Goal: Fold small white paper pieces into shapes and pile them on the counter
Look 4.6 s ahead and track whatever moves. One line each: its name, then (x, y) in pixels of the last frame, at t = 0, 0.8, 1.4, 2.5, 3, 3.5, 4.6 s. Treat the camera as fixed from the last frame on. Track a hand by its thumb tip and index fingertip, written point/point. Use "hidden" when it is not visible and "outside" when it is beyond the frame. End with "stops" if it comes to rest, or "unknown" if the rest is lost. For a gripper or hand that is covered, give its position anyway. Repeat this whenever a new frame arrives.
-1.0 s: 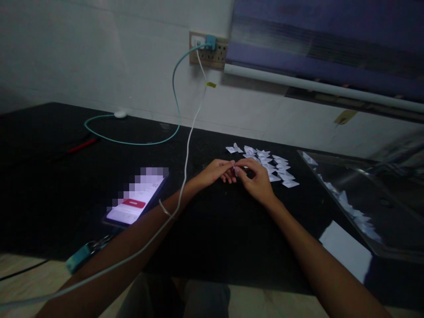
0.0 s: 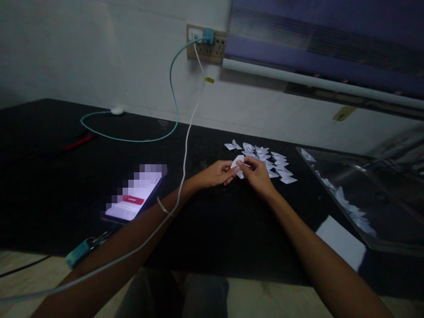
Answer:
small folded white paper: (238, 165) (232, 157) (231, 158) (228, 156) (233, 163) (232, 162) (233, 157)
left hand: (242, 166)/(235, 177) (237, 162)/(232, 171) (233, 161)/(229, 172) (232, 153)/(232, 167) (233, 161)/(228, 174) (231, 160)/(226, 162) (232, 156)/(232, 158)
right hand: (237, 161)/(237, 167) (236, 163)/(234, 153) (236, 165)/(232, 155) (235, 169)/(226, 157) (237, 159)/(237, 164) (232, 164)/(232, 174) (238, 157)/(237, 159)

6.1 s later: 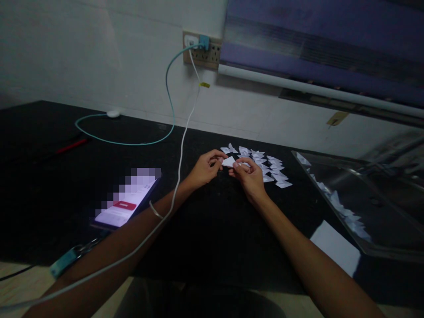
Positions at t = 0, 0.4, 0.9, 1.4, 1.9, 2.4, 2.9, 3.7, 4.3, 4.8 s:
left hand: (225, 160)/(228, 160) (232, 163)/(225, 171) (231, 158)/(220, 174) (227, 158)/(225, 161) (226, 158)/(220, 158) (227, 163)/(221, 161) (228, 161)/(223, 162) (230, 162)/(224, 169) stops
right hand: (232, 163)/(236, 162) (232, 163)/(237, 163) (231, 164)/(234, 164) (227, 168)/(230, 165) (228, 168)/(225, 165) (225, 172)/(225, 171) (228, 172)/(226, 173) (234, 163)/(233, 166) (231, 166)/(229, 166) (230, 167)/(230, 170)

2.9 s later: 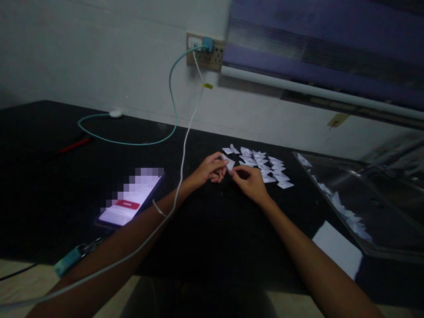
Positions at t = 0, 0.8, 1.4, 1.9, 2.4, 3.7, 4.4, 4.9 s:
small folded white paper: (229, 163) (226, 156) (228, 157) (231, 159) (227, 162) (226, 179) (227, 177) (228, 172)
left hand: (230, 162)/(226, 163) (232, 162)/(226, 169) (233, 163)/(227, 171) (233, 164)/(229, 170) (231, 161)/(228, 166) (233, 177)/(233, 183) (233, 172)/(226, 177) (230, 166)/(225, 173)
right hand: (230, 172)/(228, 174) (237, 163)/(235, 166) (234, 166)/(231, 167) (232, 167)/(232, 170) (228, 172)/(225, 173) (230, 172)/(231, 174) (233, 171)/(232, 172) (232, 167)/(230, 168)

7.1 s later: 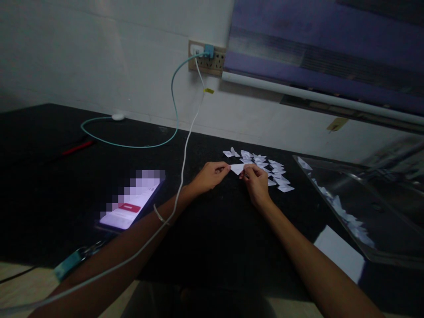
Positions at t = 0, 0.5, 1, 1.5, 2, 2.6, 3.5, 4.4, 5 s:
small folded white paper: (237, 169) (234, 169) (237, 167) (236, 168) (230, 173) (233, 175) (226, 176) (231, 180) (231, 174)
left hand: (231, 168)/(229, 176) (227, 167)/(225, 174) (233, 173)/(240, 173) (237, 177)/(236, 169) (230, 158)/(233, 174) (238, 167)/(236, 182) (232, 185)/(232, 183) (239, 174)/(233, 184) (234, 170)/(228, 177)
right hand: (243, 166)/(242, 172) (239, 167)/(241, 172) (238, 165)/(240, 172) (236, 170)/(237, 174) (232, 178)/(234, 183) (232, 176)/(235, 183) (232, 175)/(232, 177) stops

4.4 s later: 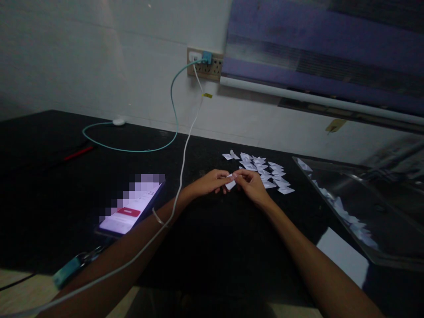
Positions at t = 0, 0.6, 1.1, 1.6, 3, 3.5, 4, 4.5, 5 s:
small folded white paper: (231, 183) (230, 177) (229, 170) stops
left hand: (238, 177)/(232, 187) (233, 173)/(228, 180) (235, 173)/(227, 183) (233, 173)/(231, 177) (231, 170)/(229, 169) (230, 170)/(226, 167) (233, 172)/(231, 169) (233, 173)/(232, 171) (230, 173)/(229, 167)
right hand: (232, 175)/(231, 179) (230, 175)/(231, 181) (231, 176)/(231, 165) (233, 175)/(232, 167) (235, 170)/(234, 170) (234, 171)/(240, 166) (234, 171)/(236, 166) (235, 169)/(233, 171) (234, 172)/(236, 167)

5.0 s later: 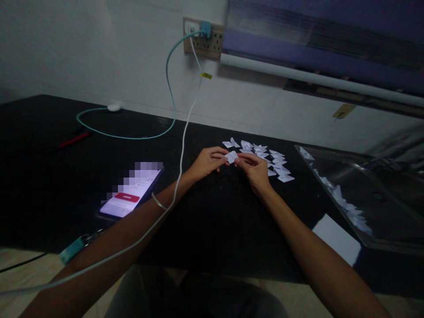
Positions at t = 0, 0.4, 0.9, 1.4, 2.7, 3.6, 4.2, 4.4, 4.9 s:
left hand: (230, 160)/(229, 155) (228, 160)/(229, 158) (232, 151)/(231, 163) (233, 162)/(228, 172) (231, 156)/(231, 171) (233, 157)/(235, 168) (236, 156)/(237, 169) (237, 159)/(237, 174) (238, 161)/(230, 177)
right hand: (234, 159)/(236, 155) (233, 159)/(234, 156) (235, 161)/(232, 159) (232, 162)/(234, 154) (227, 163)/(228, 159) (233, 167)/(230, 168) (235, 163)/(232, 165) (234, 164)/(232, 161) (229, 164)/(228, 160)

